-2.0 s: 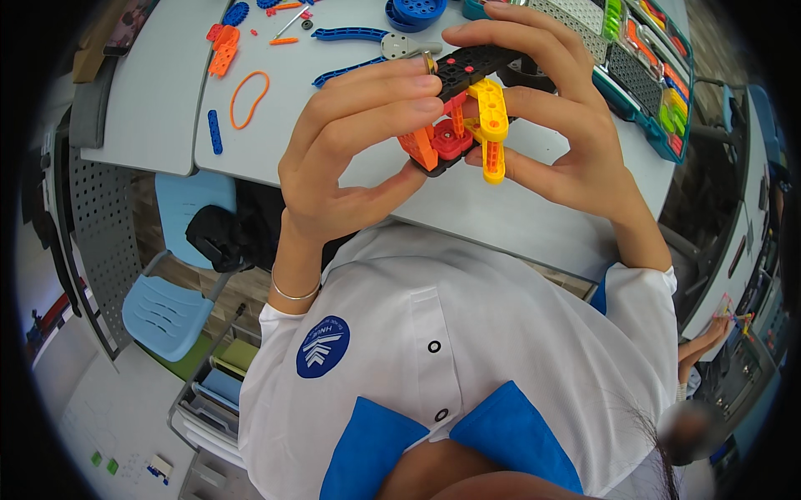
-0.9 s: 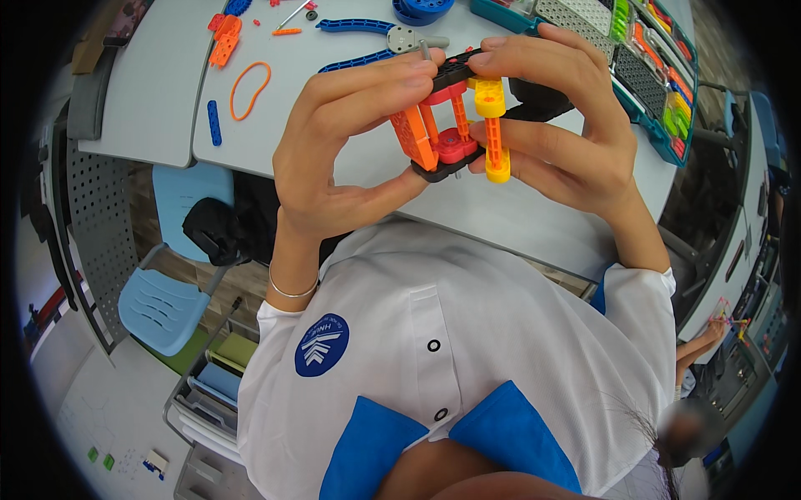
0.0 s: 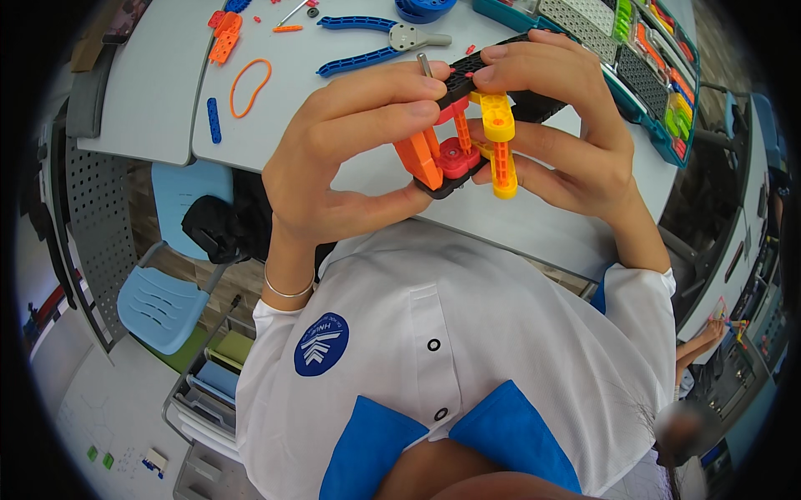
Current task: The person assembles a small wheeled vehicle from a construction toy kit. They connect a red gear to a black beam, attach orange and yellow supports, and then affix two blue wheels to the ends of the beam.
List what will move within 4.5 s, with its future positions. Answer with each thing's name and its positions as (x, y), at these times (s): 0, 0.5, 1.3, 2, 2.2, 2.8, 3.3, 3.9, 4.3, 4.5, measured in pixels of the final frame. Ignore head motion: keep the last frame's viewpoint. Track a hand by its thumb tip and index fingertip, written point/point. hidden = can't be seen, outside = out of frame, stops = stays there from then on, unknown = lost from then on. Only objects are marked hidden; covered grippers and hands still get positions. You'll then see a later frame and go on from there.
black toy vehicle chassis with orange and yellow supports: (478, 117) (482, 120) (496, 126) (503, 138) (488, 139) (458, 79) (444, 72) (449, 63) (448, 79) (454, 107)
left hand: (438, 172)/(436, 110) (440, 175)/(432, 106) (432, 196)/(448, 103) (436, 210)/(469, 119) (437, 199)/(443, 89) (353, 89)/(349, 46) (328, 75)/(355, 58) (322, 77)/(369, 70) (345, 71)/(358, 64) (441, 98)/(436, 44)
right hand: (486, 165)/(494, 133) (479, 170)/(492, 135) (479, 184)/(509, 145) (491, 210)/(508, 157) (488, 201)/(504, 136) (531, 144)/(516, 36) (521, 107)/(491, 35) (520, 85)/(503, 22) (503, 80)/(489, 49) (501, 80)/(484, 60)

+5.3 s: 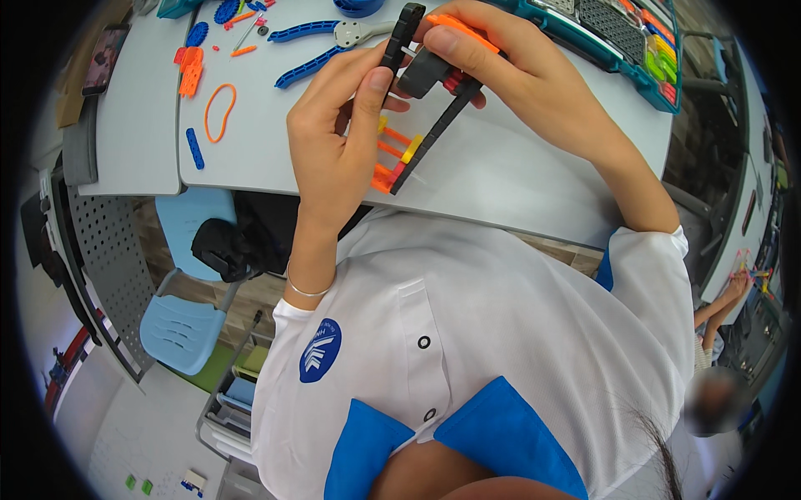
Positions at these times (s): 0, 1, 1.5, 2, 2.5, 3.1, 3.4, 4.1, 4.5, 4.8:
black toy vehicle chassis with orange and yellow supports: (419, 106) (407, 100) (431, 81) (436, 84) (421, 100) (435, 100) (432, 99) (425, 103) (417, 101) (411, 101)
left hand: (385, 71)/(401, 45) (367, 74)/(357, 23) (433, 108)/(396, 30) (437, 107)/(418, 43) (413, 65)/(412, 45) (421, 74)/(427, 51) (416, 71)/(424, 54) (399, 81)/(397, 74) (390, 76)/(387, 77) (382, 75)/(383, 76)
right hand: (428, 35)/(427, 52) outside/(409, 2) (518, 50)/(439, 11) (509, 71)/(429, 17) (463, 53)/outside (461, 70)/(436, 2) (450, 84)/(419, 6) (434, 93)/(397, 23) (421, 88)/(389, 19) (419, 91)/(377, 26)

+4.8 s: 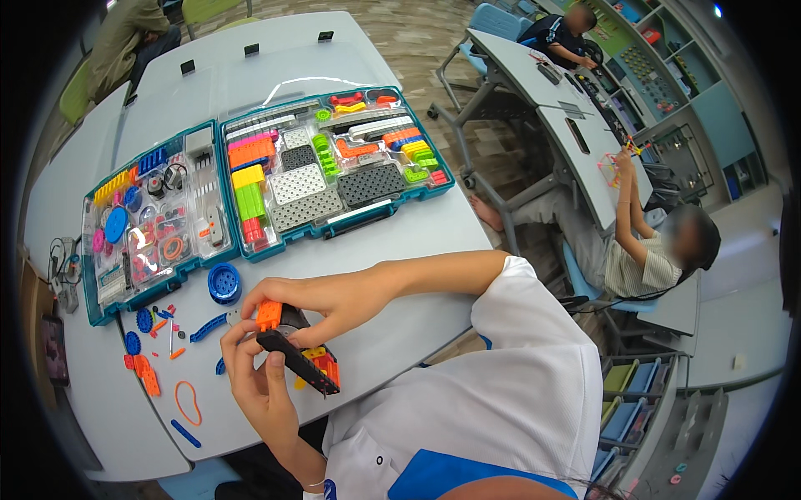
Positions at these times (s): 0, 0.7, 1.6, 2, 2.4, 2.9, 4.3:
black toy vehicle chassis with orange and yellow supports: (298, 350) (301, 355) (293, 363) (293, 363) (294, 370) (300, 365) (292, 330)
left hand: (274, 347)/(274, 344) (274, 349)/(277, 345) (271, 353)/(276, 349) (274, 356)/(276, 353) (274, 362)/(276, 356) (286, 362)/(274, 354) (256, 315)/(260, 289)
right hand: (298, 343)/(251, 315) (294, 344)/(242, 316) (279, 343)/(238, 318) (283, 347)/(243, 322) (285, 353)/(244, 330) (283, 348)/(247, 329) (283, 301)/(242, 274)

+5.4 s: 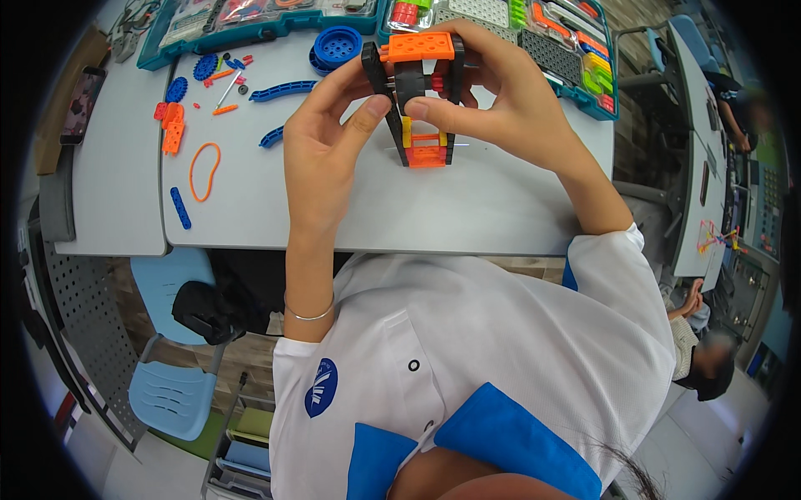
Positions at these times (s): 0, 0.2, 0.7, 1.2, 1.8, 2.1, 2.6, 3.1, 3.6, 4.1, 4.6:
black toy vehicle chassis with orange and yellow supports: (419, 102) (422, 102) (397, 105) (394, 100) (389, 122) (393, 125) (371, 129) (387, 147) (389, 114) (397, 145) (403, 139)
left hand: (388, 102)/(375, 57) (388, 103)/(374, 57) (345, 107)/(330, 79) (399, 133)/(350, 70) (403, 164)/(357, 92) (410, 166)/(356, 94) (385, 172)/(337, 96) (389, 171)/(360, 100) (351, 165)/(312, 92) (369, 186)/(326, 125) (362, 183)/(324, 124)
right hand: (413, 112)/(417, 52) (413, 114)/(416, 52) (412, 105)/(392, 47) (414, 146)/(391, 46) (417, 192)/(386, 87) (418, 188)/(390, 83) (390, 199)/(369, 87) (428, 188)/(395, 97) (468, 130)/(438, 40) (465, 162)/(457, 104) (469, 158)/(457, 105)

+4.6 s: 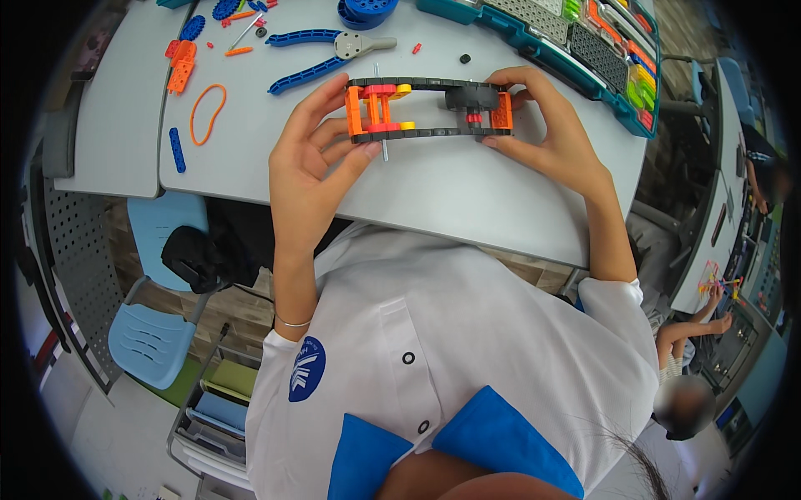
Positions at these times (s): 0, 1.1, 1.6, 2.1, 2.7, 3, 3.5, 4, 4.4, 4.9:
black toy vehicle chassis with orange and yellow supports: (428, 107) (408, 117) (402, 153) (417, 126) (425, 138) (432, 134) (436, 133) (434, 128) stops
left hand: (375, 146)/(344, 77) (352, 152)/(321, 87) (333, 195)/(355, 185) (347, 171)/(351, 130) (358, 172)/(345, 102) (362, 171)/(360, 111) (375, 162)/(362, 109) (369, 165)/(350, 112) (363, 160)/(342, 100) (372, 164)/(342, 104)
right hand: (495, 141)/(493, 83) (474, 150)/(481, 86) (450, 154)/(450, 110) (460, 155)/(482, 111) (458, 168)/(464, 102) (469, 155)/(472, 102) (477, 149)/(481, 106) (469, 154)/(483, 91) (471, 166)/(503, 69) (479, 171)/(510, 73)

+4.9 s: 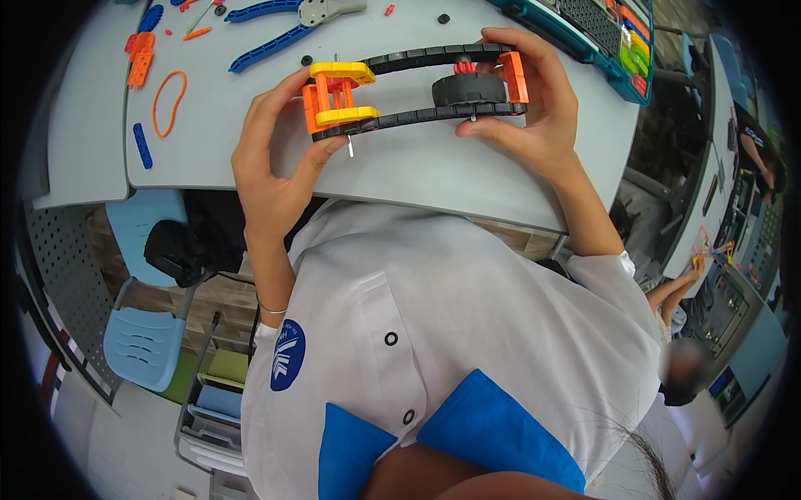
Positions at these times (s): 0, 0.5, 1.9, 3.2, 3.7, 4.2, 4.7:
black toy vehicle chassis with orange and yellow supports: (413, 90) (411, 101) (443, 39) (444, 74) (407, 133) (404, 124) (458, 101)
blue plastic wheel: hidden hidden (350, 50) (365, 81) (333, 151) (315, 148) (340, 128)
small black axle cap: (443, 19) (443, 19) (443, 19) (443, 19) (443, 19) (466, 16) hidden
left hand: (343, 136)/(307, 75) (346, 138)/(316, 78) (366, 91)/(335, 15) (383, 117)/(327, 25) (331, 160)/(325, 97) (313, 143)/(315, 101) (349, 132)/(340, 89)
right hand: (461, 136)/(492, 31) (475, 133)/(470, 52) (466, 89)/(486, 37) (486, 105)/(466, 68) (475, 81)/(448, 56) (450, 41)/(458, 22) (375, 169)/(373, 153)

